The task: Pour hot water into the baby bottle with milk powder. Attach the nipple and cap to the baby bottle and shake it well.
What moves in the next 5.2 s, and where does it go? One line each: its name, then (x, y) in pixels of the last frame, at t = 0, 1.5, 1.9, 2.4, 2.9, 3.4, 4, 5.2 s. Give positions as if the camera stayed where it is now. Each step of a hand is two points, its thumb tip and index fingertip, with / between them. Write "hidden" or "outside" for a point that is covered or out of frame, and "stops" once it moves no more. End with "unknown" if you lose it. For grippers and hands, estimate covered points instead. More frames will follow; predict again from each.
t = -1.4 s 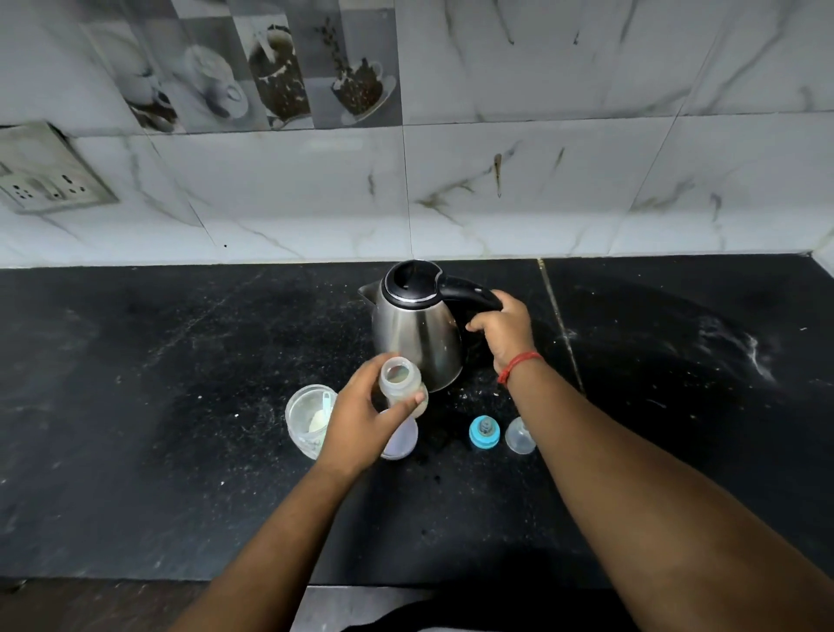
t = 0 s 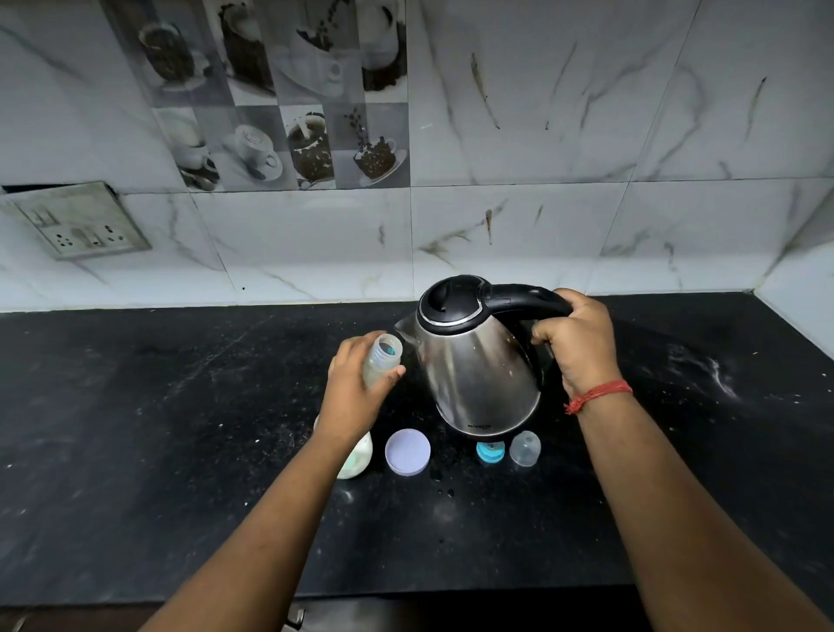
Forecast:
steel electric kettle: (476, 361) (504, 408) (501, 385) (488, 348) (475, 324) (454, 320) (439, 330) (448, 317)
clear baby bottle: (382, 361) (387, 389) (388, 382) (390, 374) (387, 365) (378, 361) (372, 362) (433, 391)
left hand: (401, 371)/(387, 339) (404, 399)/(391, 363) (406, 394)/(392, 359) (407, 384)/(393, 350) (405, 376)/(394, 343) (396, 358)/(381, 335) (388, 362)/(374, 336) (447, 402)/(438, 366)
right hand: (534, 343)/(536, 326) (525, 318)/(522, 307) (521, 307)/(517, 297) (515, 293)/(508, 285) (526, 299)/(525, 288) (507, 328)/(504, 310) (485, 344)/(479, 316) (488, 459)/(487, 403)

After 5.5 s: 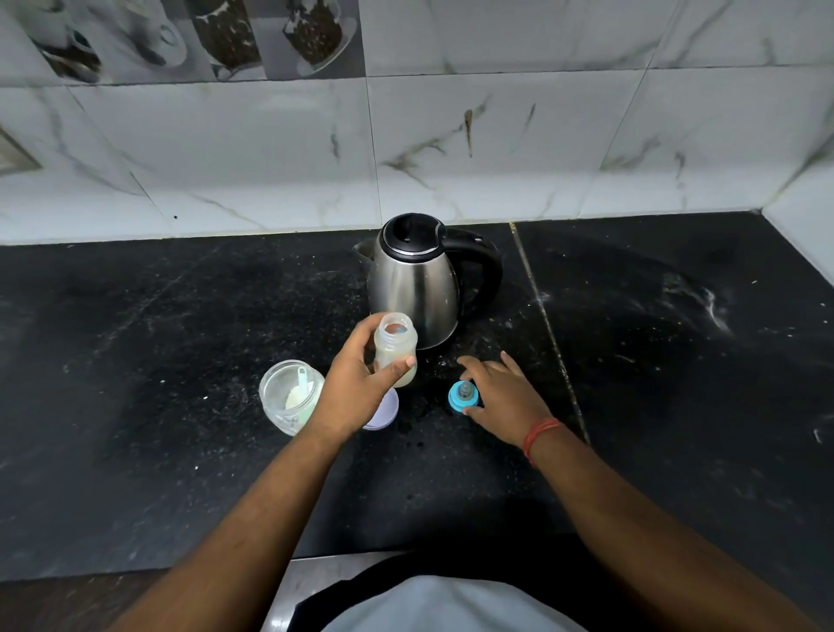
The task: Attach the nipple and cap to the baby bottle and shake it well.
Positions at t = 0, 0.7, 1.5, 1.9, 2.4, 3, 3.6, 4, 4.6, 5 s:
nipple with blue ring: (464, 395) (416, 309) (400, 323) (396, 326) (391, 316) (400, 314) (403, 311) (405, 310) (404, 308) (394, 301)
left hand: (412, 359)/(400, 320) (412, 358)/(399, 318) (413, 363)/(402, 319) (412, 361)/(398, 317) (408, 352)/(394, 307) (415, 352)/(402, 303) (420, 350)/(405, 298) (418, 355)/(409, 304) (418, 353)/(408, 303) (413, 345)/(393, 288)
right hand: (465, 409)/(458, 358) (416, 332)/(421, 244) (409, 351)/(394, 259) (401, 349)/(395, 256) (403, 341)/(405, 258) (404, 338)/(408, 272) (412, 326)/(403, 275) (415, 328)/(396, 276) (411, 328)/(393, 269) (403, 321)/(391, 267)

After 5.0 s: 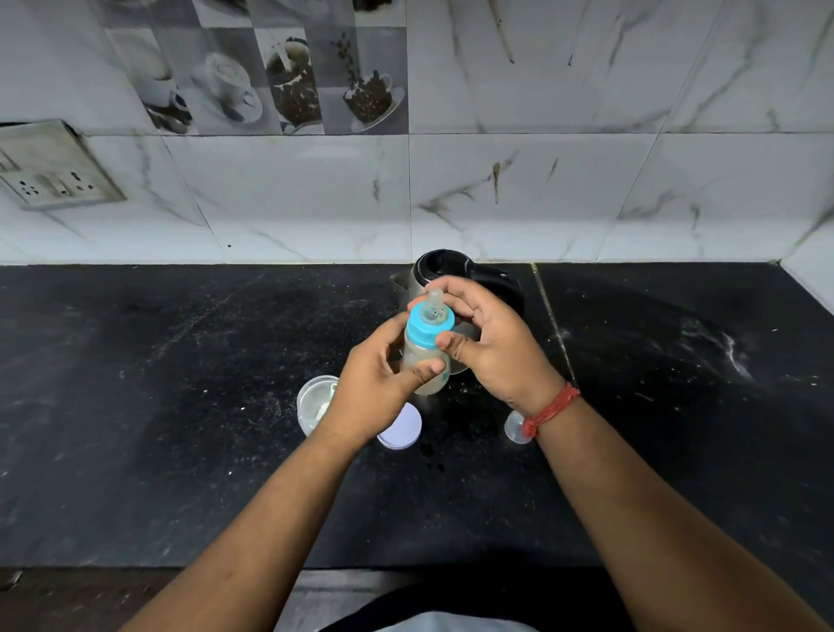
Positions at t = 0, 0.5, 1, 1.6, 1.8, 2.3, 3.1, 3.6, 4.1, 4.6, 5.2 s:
clear baby bottle: (425, 361) (426, 356) (425, 401) (443, 427) (438, 423) (427, 406) (455, 390) (476, 385) (525, 327) (501, 321) (522, 291)
nipple with blue ring: (430, 321) (439, 320) (428, 370) (450, 397) (450, 395) (438, 386) (462, 345) (485, 334) (563, 285) (544, 280) (578, 271)
clear bottle cap: (516, 427) (516, 427) (516, 421) (516, 415) (500, 369) (450, 376) (463, 327) (493, 314) (586, 268) (564, 264) (606, 264)
left hand: (444, 361)/(428, 311) (444, 347)/(432, 312) (445, 402)/(424, 368) (463, 429)/(446, 393) (461, 427)/(445, 386) (457, 413)/(439, 372) (475, 376)/(463, 345) (471, 353)/(466, 329) (410, 342)/(383, 287) (416, 322)/(388, 267) (417, 310)/(389, 255)
right hand: (436, 339)/(429, 292) (426, 336)/(443, 296) (472, 389)/(479, 359) (510, 425)/(517, 393) (493, 380)/(514, 354) (443, 396)/(446, 353) (450, 394)/(462, 297) (459, 370)/(488, 287) (528, 304)/(600, 244) (512, 293)/(566, 249) (530, 272)/(593, 249)

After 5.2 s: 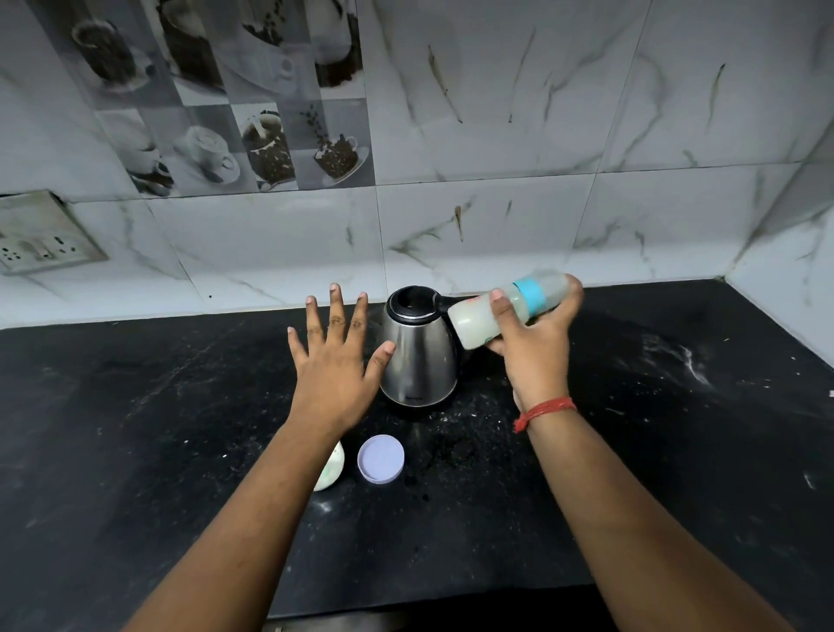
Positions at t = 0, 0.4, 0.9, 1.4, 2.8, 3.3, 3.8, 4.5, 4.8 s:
clear baby bottle: (482, 318) (458, 348) (453, 355) (450, 347) (473, 307) (479, 296) (472, 303) (464, 311) (463, 308)
nipple with blue ring: (529, 296) (482, 304) (471, 309) (471, 303) (506, 271) (510, 260) (498, 262) (487, 268) (488, 266)
clear bottle cap: (550, 288) (492, 289) (479, 292) (480, 286) (520, 255) (521, 240) (507, 244) (496, 249) (499, 247)
left hand: (387, 341)/(360, 293) (391, 339)/(363, 292) (388, 333)/(363, 286) (394, 327)/(367, 280) (392, 320)/(367, 276) stops
right hand: (486, 300)/(540, 276) (458, 313)/(499, 274) (451, 320)/(491, 276) (453, 309)/(495, 270) (482, 278)/(526, 245) (488, 264)/(534, 230) (480, 269)/(520, 232) (475, 273)/(513, 234) (468, 274)/(512, 233)

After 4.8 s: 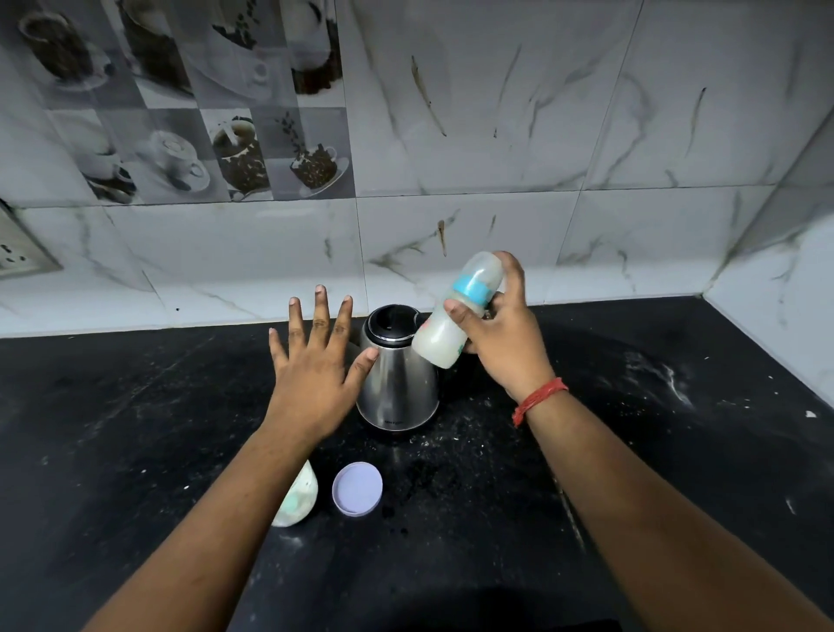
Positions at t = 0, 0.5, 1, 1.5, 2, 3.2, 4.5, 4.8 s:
clear baby bottle: (444, 334) (437, 349) (446, 348) (440, 350) (440, 340) (469, 309) (464, 314) (471, 309)
nipple with blue ring: (472, 289) (460, 302) (470, 300) (465, 302) (472, 297) (512, 283) (504, 279) (514, 279)
clear bottle cap: (483, 270) (469, 282) (481, 281) (475, 282) (487, 279) (531, 271) (522, 261) (536, 264)
right hand: (451, 298)/(496, 255) (444, 310)/(480, 268) (454, 304)/(493, 267) (449, 307)/(487, 268) (449, 301)/(490, 266) (482, 285)/(535, 260) (477, 285)/(526, 253) (487, 283)/(536, 255)

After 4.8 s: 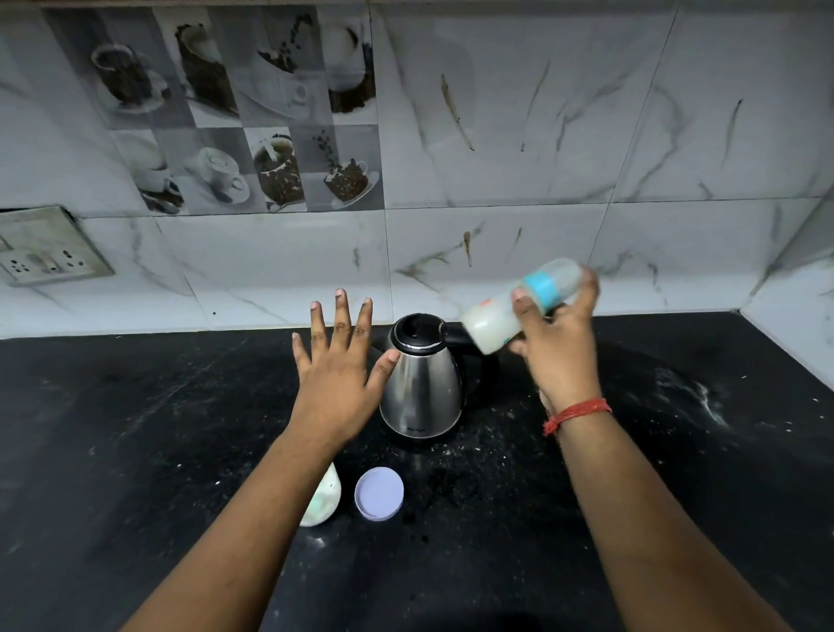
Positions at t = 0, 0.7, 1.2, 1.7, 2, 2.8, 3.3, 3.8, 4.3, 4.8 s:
clear baby bottle: (496, 319) (467, 364) (479, 334) (504, 312) (486, 329) (487, 323) (493, 326) (497, 326) (481, 352) (475, 358)
nipple with blue ring: (541, 291) (485, 319) (518, 295) (552, 287) (530, 296) (535, 290) (542, 300) (540, 294) (508, 309) (498, 313)
clear bottle cap: (563, 276) (496, 298) (535, 278) (575, 276) (550, 280) (555, 275) (564, 287) (559, 279) (522, 289) (509, 293)
right hand: (513, 294)/(564, 268) (471, 324)/(506, 282) (491, 305)/(539, 266) (515, 291)/(573, 265) (502, 303)/(550, 270) (497, 300)/(559, 262) (507, 307)/(562, 274) (512, 298)/(557, 268) (490, 317)/(531, 273) (489, 316)/(525, 274)

